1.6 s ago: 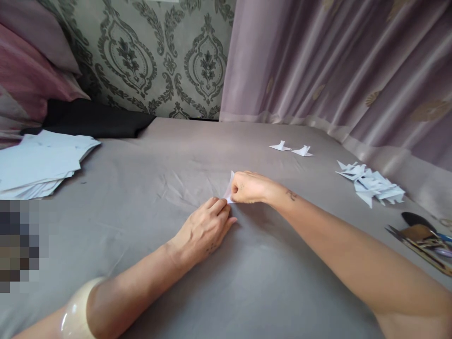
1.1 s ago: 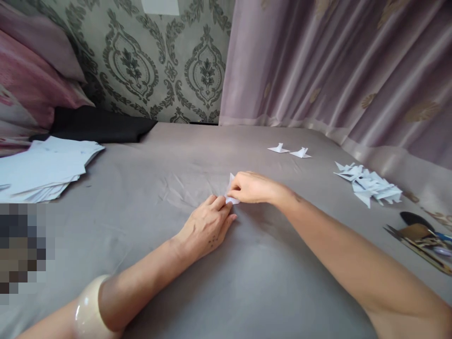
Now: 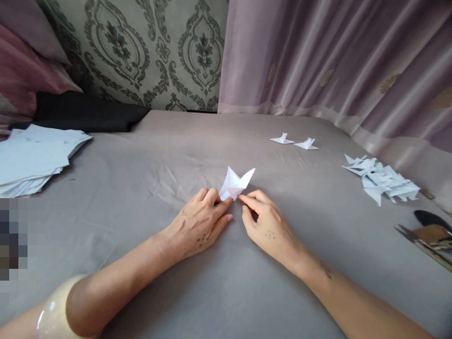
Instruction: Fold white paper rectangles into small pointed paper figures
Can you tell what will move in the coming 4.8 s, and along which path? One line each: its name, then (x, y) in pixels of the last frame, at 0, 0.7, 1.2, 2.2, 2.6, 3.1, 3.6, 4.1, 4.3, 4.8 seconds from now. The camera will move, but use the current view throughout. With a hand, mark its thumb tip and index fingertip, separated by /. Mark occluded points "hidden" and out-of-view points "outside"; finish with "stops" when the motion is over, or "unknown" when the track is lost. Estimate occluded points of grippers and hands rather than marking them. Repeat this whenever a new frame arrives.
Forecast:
folded white paper figure: (235, 185) (232, 185) (229, 185) (229, 186) (227, 187) (226, 186) (227, 187) (235, 188) (236, 187) (237, 182)
left hand: (232, 217)/(235, 201) (230, 220)/(232, 205) (225, 223)/(224, 210) (217, 197)/(215, 203) (215, 200)/(215, 205) (209, 190)/(208, 197) (210, 191)/(208, 197) (211, 191)/(213, 191) (233, 186)/(233, 187) (237, 184)/(233, 182)
right hand: (248, 207)/(236, 198) (246, 212)/(230, 198) (238, 217)/(227, 200) (236, 219)/(229, 201) (232, 218)/(226, 203) (227, 219)/(220, 202) (229, 219)/(220, 203) (254, 205)/(240, 203) (255, 207)/(241, 199) (257, 211)/(241, 203)

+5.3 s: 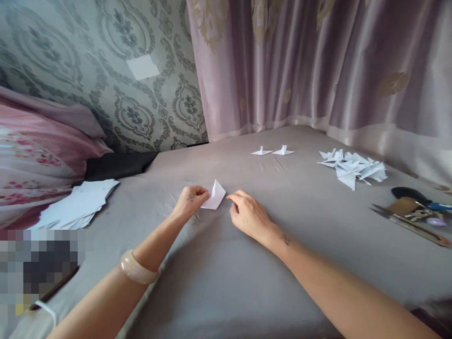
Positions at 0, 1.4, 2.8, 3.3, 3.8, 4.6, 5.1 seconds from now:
folded white paper figure: (215, 196) (220, 192) stops
left hand: (211, 192)/(210, 198) (214, 193)/(215, 198) (213, 188)/(211, 193) (216, 191)/(214, 187) (215, 192)/(213, 186) (218, 193)/(217, 190) (214, 194)/(215, 194)
right hand: (236, 206)/(225, 201) (232, 184)/(230, 181) (225, 187)/(228, 183) (229, 186)/(230, 181) (231, 187)/(229, 185) (228, 191)/(227, 188) (228, 189)/(226, 189)

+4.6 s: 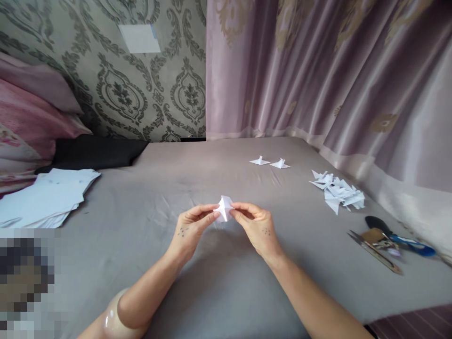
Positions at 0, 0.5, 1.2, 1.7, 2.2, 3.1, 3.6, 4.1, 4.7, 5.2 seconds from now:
folded white paper figure: (225, 208) (223, 209) (222, 223) (220, 218) (221, 210) stops
left hand: (221, 213)/(219, 208) (217, 213)/(218, 214) (208, 208)/(209, 209) (218, 220)/(218, 216) (217, 216)/(221, 211) (218, 213)/(216, 208) (219, 216)/(219, 212) (219, 217)/(222, 217) stops
right hand: (231, 211)/(230, 207) (232, 210)/(230, 210) (238, 208)/(233, 208) (227, 217)/(225, 212) (231, 215)/(224, 209) (230, 214)/(228, 208) (232, 215)/(225, 213) (230, 215)/(224, 216) (229, 220)/(222, 220) (229, 221)/(223, 221)

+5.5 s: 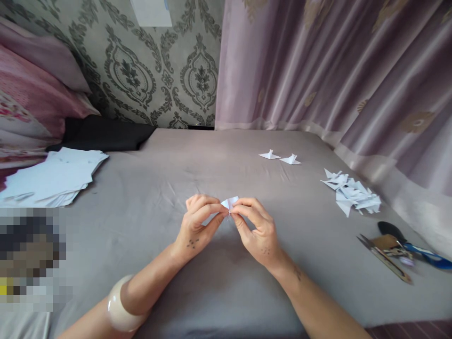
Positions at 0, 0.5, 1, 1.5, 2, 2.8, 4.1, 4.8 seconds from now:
folded white paper figure: (230, 205) (229, 205) (231, 208) (229, 213) (225, 212) (234, 210) (230, 210) (230, 216)
right hand: (236, 216)/(230, 215) (236, 215)/(228, 216) (237, 214)/(233, 215) (231, 220)/(230, 214) (234, 214)/(235, 210) (240, 206)/(240, 212) (237, 211)/(240, 216) (234, 213)/(235, 202)

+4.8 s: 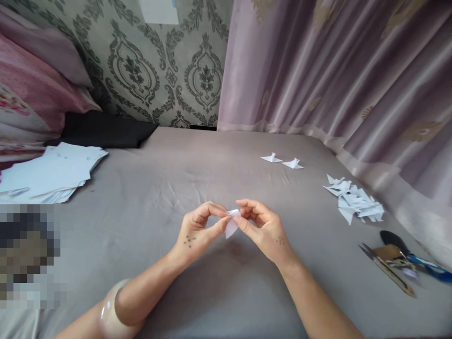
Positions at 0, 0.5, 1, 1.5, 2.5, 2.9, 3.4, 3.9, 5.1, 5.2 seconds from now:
folded white paper figure: (232, 221) (233, 225) (229, 215) (234, 233) (231, 212) (231, 212) (233, 212) (233, 207) (234, 211) (235, 211)
left hand: (230, 218)/(228, 221) (233, 224)/(228, 227) (225, 208)/(216, 201) (235, 229)/(233, 228) (224, 216)/(226, 213) (218, 216)/(228, 213) (221, 218)/(232, 212) (231, 214)/(228, 204) (234, 220)/(236, 214) (234, 220)/(236, 215)
right hand: (236, 218)/(237, 207) (235, 220)/(232, 220) (233, 216)/(231, 213) (237, 218)/(232, 220) (242, 220)/(237, 215) (235, 220)/(234, 218) (239, 215)/(238, 221) (243, 214)/(240, 215) (241, 221)/(234, 218) (242, 220)/(235, 218)

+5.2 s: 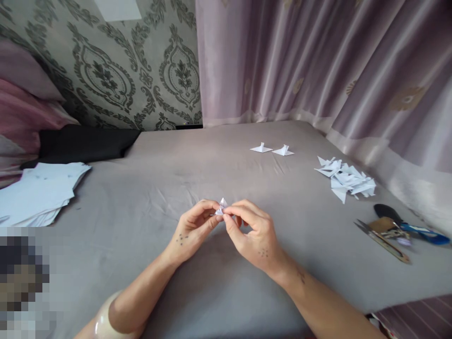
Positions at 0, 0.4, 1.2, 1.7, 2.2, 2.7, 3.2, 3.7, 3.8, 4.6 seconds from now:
folded white paper figure: (222, 208) (224, 210) (223, 220) (216, 219) (215, 220) (212, 209) (214, 209) (218, 209) stops
left hand: (223, 217)/(224, 212) (224, 220)/(228, 217) (222, 218)/(227, 213) (219, 214)/(219, 209) (215, 214)/(215, 207) (207, 211)/(208, 207) (211, 214)/(210, 212) (217, 216)/(216, 207) (217, 214)/(215, 209) (215, 212)/(217, 214)
right hand: (230, 217)/(222, 215) (232, 215)/(224, 213) (236, 219)/(232, 222) (223, 221)/(221, 221) (223, 221)/(223, 221) (217, 210)/(219, 207) (218, 210)/(216, 210) (226, 210)/(221, 213) stops

